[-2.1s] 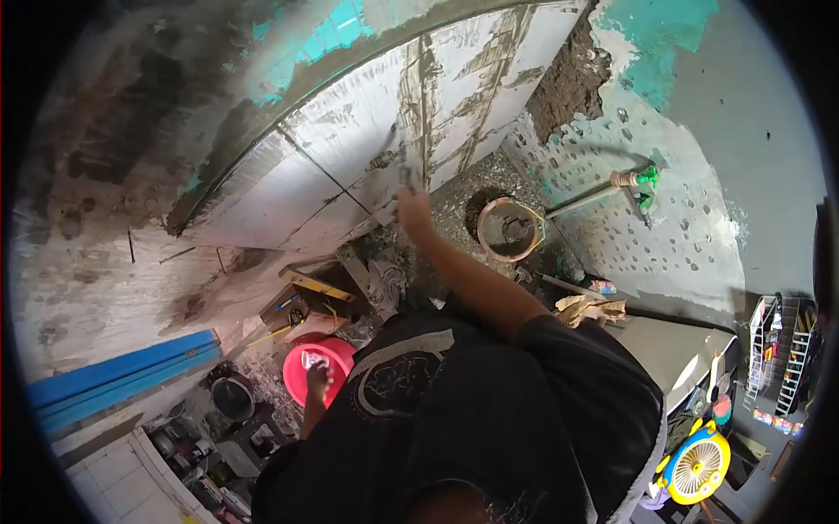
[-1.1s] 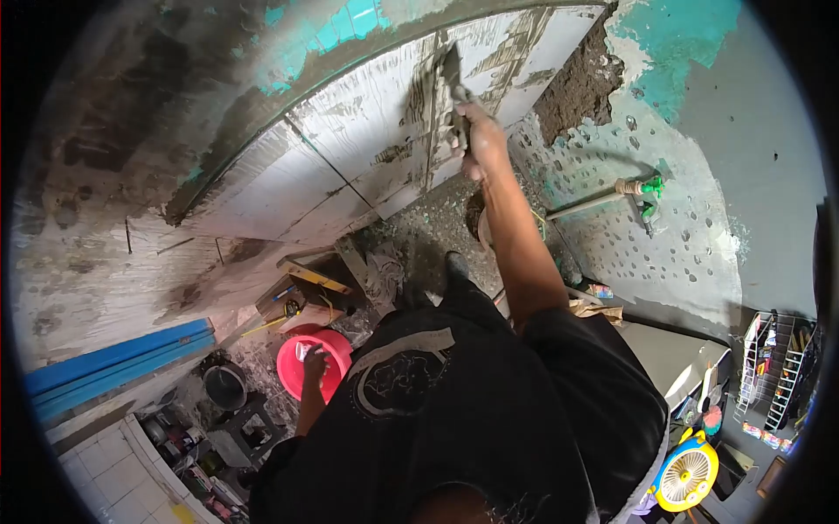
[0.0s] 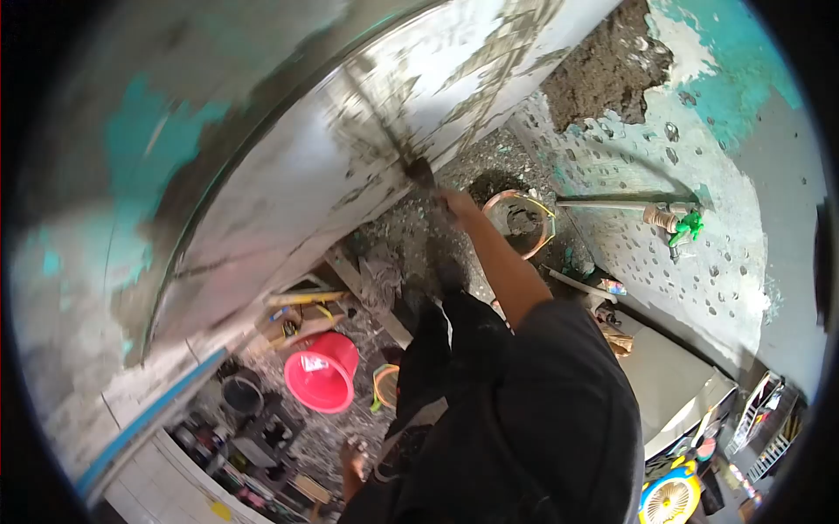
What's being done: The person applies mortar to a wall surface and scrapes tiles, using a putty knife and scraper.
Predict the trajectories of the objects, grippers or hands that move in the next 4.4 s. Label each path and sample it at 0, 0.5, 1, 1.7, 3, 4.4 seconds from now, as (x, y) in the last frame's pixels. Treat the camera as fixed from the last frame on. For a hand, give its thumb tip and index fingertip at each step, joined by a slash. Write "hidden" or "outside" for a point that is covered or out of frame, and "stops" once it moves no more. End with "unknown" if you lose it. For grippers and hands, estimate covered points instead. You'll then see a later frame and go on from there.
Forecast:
metal putty knife: (429, 183) (485, 145) (500, 130) (478, 137) (389, 249) (407, 206)
left hand: (359, 442)/(357, 432) (357, 425)/(355, 417) (359, 424)/(358, 412) (344, 401)/(340, 390) (232, 343)/(214, 335) (307, 390)/(303, 388)
right hand: (438, 189)/(436, 196) (490, 152)/(487, 156) (509, 150)/(507, 140) (474, 166)/(482, 156) (393, 258)/(391, 253) (391, 220)/(391, 220)

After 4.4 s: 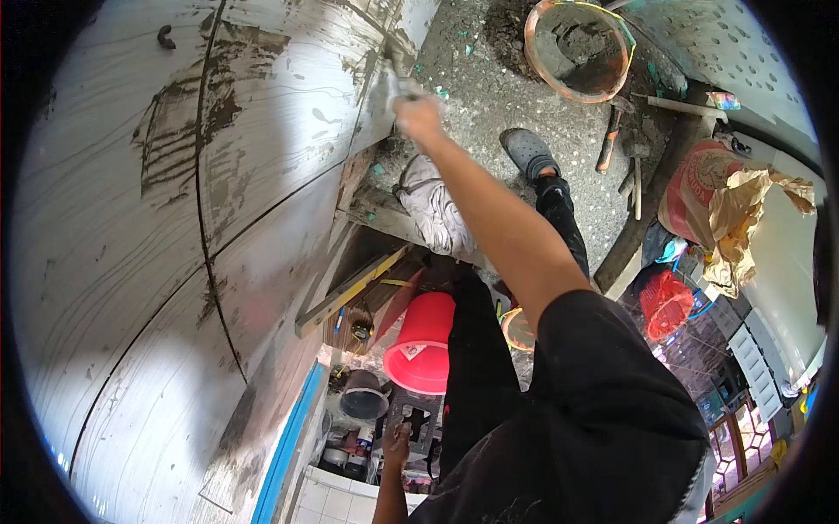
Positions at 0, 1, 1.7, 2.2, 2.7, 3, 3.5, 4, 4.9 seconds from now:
metal putty knife: (400, 76) (372, 177) (372, 169) (326, 200) (331, 183) (339, 193) (351, 175) (367, 163) (368, 173)
right hand: (386, 115)/(388, 115) (378, 203)/(373, 191) (373, 199)/(377, 181) (320, 208)/(319, 209) (321, 196)/(327, 194) (333, 216)/(346, 198) (344, 210)/(357, 188) (360, 196)/(365, 183) (366, 200)/(364, 197)

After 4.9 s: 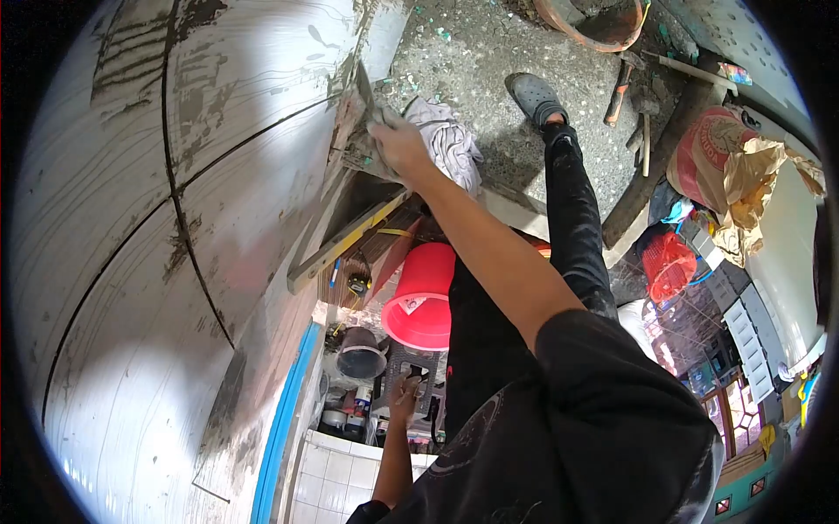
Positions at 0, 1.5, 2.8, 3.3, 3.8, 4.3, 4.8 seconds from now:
metal putty knife: (368, 102) (309, 182) outside (592, 17) (553, 13) (543, 20) (574, 42)
orange mortar bucket: (590, 16) (590, 16) (590, 16) (584, 12) (570, 31) stops
left hand: (415, 383)/(410, 373) (423, 395)/(418, 384) (514, 120)/(506, 111) (552, 11)/(540, 11) (532, 50)/(525, 48) (533, 50)/(523, 45) (522, 61)/(515, 65)
right hand: (366, 131)/(363, 129) (303, 214)/(313, 179) (605, 14)/(608, 16) (598, 20)/(598, 24) (561, 25)/(562, 25) (552, 37)/(552, 36) (597, 48)/(583, 46)

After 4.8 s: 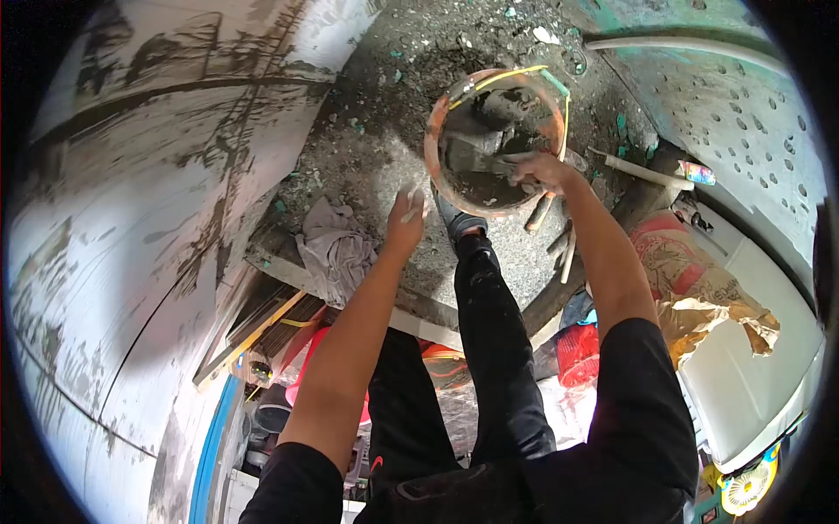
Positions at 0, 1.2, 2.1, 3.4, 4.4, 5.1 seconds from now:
metal putty knife: (492, 164) (164, 367) (162, 453) (224, 338) (144, 402) (162, 400)
left hand: (417, 194)/(414, 192) (322, 472)/(324, 466) (315, 476)/(312, 468) (316, 484)/(313, 474) (317, 488)/(314, 478) (310, 481)/(306, 471)
right hand: (518, 176)/(503, 168) (174, 390)/(172, 368) (194, 470)/(195, 467) (237, 350)/(239, 351) (169, 432)/(161, 414) (181, 407)/(186, 411)

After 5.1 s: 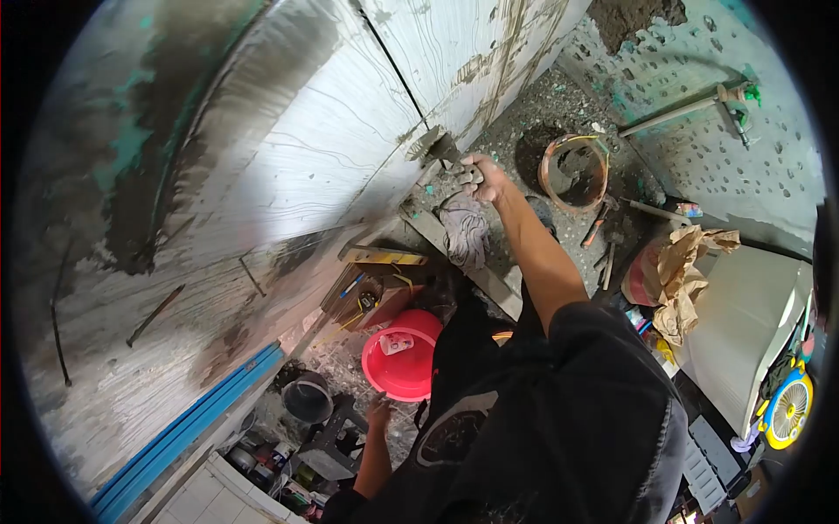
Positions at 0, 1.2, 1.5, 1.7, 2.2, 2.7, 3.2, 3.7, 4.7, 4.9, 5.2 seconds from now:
metal putty knife: (450, 155) (421, 158) (413, 163) (373, 210) (433, 148) (397, 234) (336, 194) (345, 253) (339, 258) (332, 248) (361, 257)
left hand: (388, 398)/(384, 391) (371, 393)/(367, 384) (365, 392)/(361, 382) (363, 389)/(359, 380) (368, 393)/(364, 384) (364, 385)/(360, 375) (384, 403)/(380, 393) (385, 399)/(381, 388) (378, 399)/(374, 388) stops
right hand: (462, 161)/(461, 166) (424, 174)/(425, 167) (390, 194)/(416, 168) (363, 249)/(387, 209) (428, 175)/(427, 171) (419, 234)/(406, 242) (341, 178)/(338, 186) (357, 245)/(346, 256) (343, 245)/(349, 256) (327, 228)/(329, 242) (368, 241)/(366, 259)

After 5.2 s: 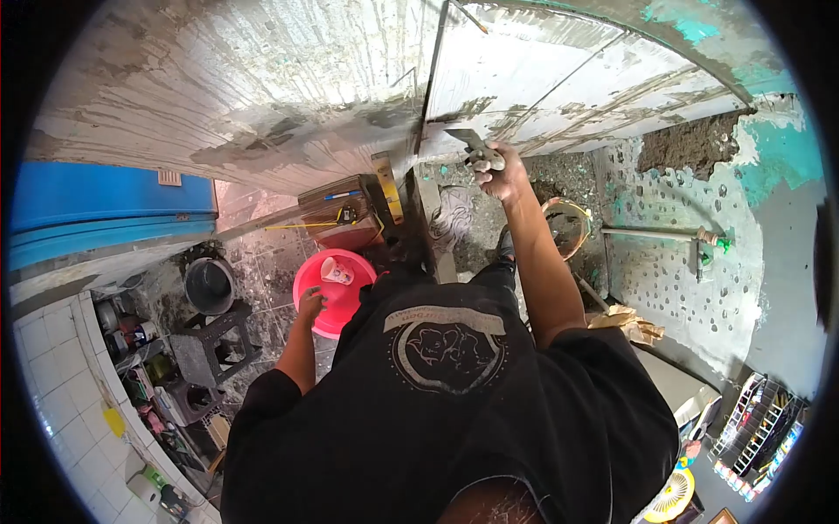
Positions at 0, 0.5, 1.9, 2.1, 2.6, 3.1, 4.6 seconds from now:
metal putty knife: (473, 143) (481, 139) (518, 111) (543, 128) (477, 159) (546, 127) (552, 243)
left hand: (321, 297)/(319, 286) (319, 295)/(318, 284) (326, 297)/(326, 287) (324, 293)/(322, 282) (320, 285)/(318, 273) (325, 287)/(321, 275) (421, 279)/(415, 279)
right hand: (486, 138)/(478, 146) (494, 134)/(497, 143) (537, 106)/(544, 117) (551, 131)/(549, 139) (476, 182)/(468, 183) (539, 125)/(532, 125) (558, 251)/(558, 251)

